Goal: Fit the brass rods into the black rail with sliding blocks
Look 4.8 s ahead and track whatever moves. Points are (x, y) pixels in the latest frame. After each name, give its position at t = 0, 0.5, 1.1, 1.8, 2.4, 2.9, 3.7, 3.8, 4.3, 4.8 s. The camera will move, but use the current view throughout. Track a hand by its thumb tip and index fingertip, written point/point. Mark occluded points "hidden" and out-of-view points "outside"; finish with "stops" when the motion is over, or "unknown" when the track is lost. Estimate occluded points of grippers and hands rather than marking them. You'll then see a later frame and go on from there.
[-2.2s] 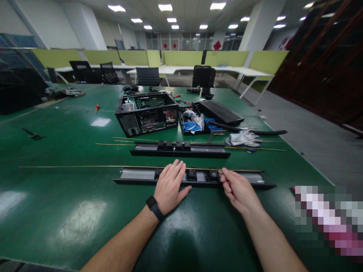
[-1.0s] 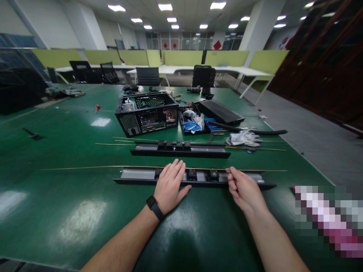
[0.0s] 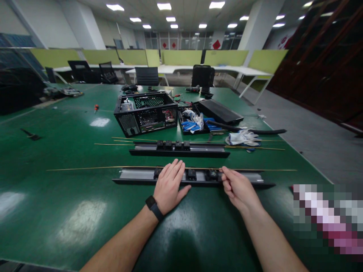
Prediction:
long thin brass rod: (172, 167) (176, 167) (182, 167) (186, 168) (189, 168) (191, 168) (197, 168) (197, 168) (201, 168) (207, 169)

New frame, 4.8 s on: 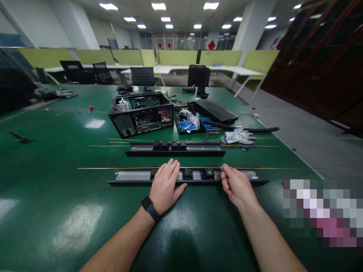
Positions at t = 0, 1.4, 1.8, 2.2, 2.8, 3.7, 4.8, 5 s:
long thin brass rod: (203, 168) (211, 167) (213, 168) (219, 168) (227, 168) (235, 168) (242, 169) (244, 169)
right hand: (222, 162)/(223, 169) (215, 164)/(218, 175) (216, 164)/(218, 172) (216, 164)/(218, 171) (221, 165)/(222, 169) stops

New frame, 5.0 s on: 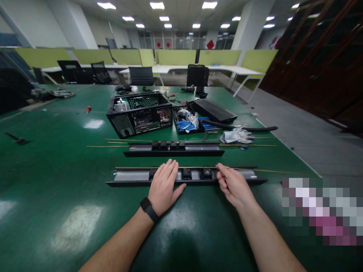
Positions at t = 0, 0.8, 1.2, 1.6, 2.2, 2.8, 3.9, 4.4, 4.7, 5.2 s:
long thin brass rod: (242, 168) (249, 169) (249, 169) (252, 169) (255, 170) (256, 170) (259, 169) (262, 170) stops

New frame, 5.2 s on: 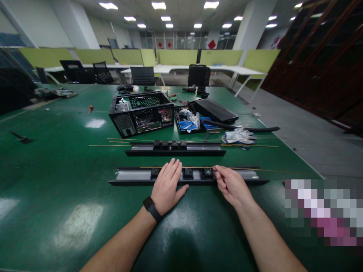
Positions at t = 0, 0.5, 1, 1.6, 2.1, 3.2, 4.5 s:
long thin brass rod: (267, 170) (267, 170) (269, 170) (270, 171) (271, 170) (272, 170) (274, 171)

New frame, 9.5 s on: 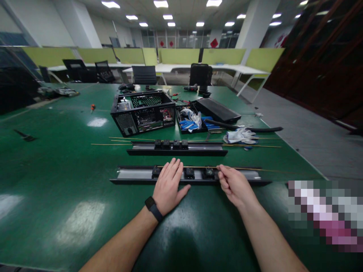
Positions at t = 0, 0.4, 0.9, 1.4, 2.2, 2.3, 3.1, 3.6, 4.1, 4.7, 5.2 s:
long thin brass rod: (284, 172) (285, 172) (288, 172) (290, 172) (296, 173) (297, 172) (302, 174) (301, 173) (282, 170) (277, 169) (275, 170)
right hand: (219, 165)/(219, 168) (221, 165)/(221, 168) (222, 164)/(224, 168) (216, 165)/(218, 170) (222, 165)/(226, 171) (223, 165)/(227, 171) (229, 165)/(233, 169) (233, 164)/(234, 166) (222, 163)/(223, 167) (220, 164)/(219, 169) (217, 163)/(218, 171)

